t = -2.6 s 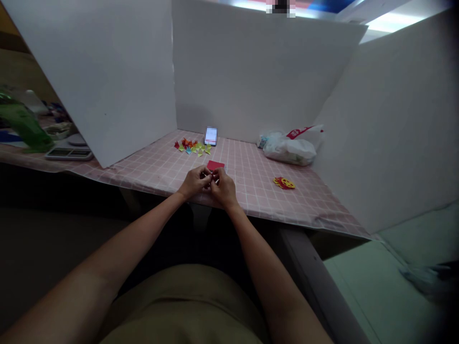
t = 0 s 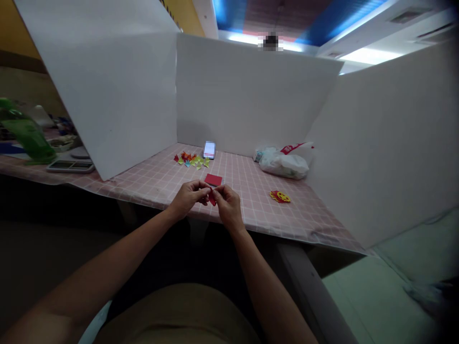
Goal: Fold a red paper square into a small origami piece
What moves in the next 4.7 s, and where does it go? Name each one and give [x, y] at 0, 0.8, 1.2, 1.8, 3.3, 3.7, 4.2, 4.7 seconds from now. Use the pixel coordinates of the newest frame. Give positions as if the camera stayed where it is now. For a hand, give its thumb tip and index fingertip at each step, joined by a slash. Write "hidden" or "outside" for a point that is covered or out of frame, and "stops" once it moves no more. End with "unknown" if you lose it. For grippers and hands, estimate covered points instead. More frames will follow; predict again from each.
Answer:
folded red origami paper: [212, 196] [209, 203] [209, 205] [210, 207] [208, 210] stops
left hand: [211, 191]/[210, 191] [211, 197]/[210, 199] [212, 198]/[209, 199] [213, 197]/[209, 200] [212, 200]/[208, 205] [211, 200]/[209, 206] [212, 203]/[209, 208] [211, 204]/[208, 209]
right hand: [213, 191]/[212, 195] [212, 195]/[211, 203] [211, 195]/[210, 204] [211, 197]/[210, 208] [208, 203]/[209, 210] stops

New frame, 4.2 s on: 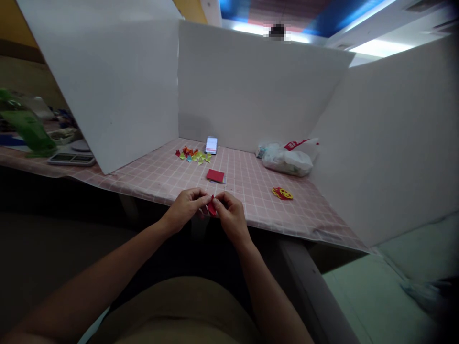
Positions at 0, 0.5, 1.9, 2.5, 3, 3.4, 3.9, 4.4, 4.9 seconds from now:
left hand: [215, 198]/[212, 203] [214, 199]/[211, 204] [205, 201]/[202, 198] [208, 202]/[201, 205] [210, 204]/[206, 203] [212, 210]/[210, 199] [211, 209]/[210, 208] [211, 210]/[206, 211] [208, 209]/[204, 212]
right hand: [214, 200]/[213, 207] [213, 199]/[213, 207] [213, 203]/[214, 205] [211, 205]/[216, 195] [212, 204]/[211, 207] [212, 204]/[214, 208] [211, 205]/[212, 209] [210, 209]/[212, 211] [207, 208]/[210, 212]

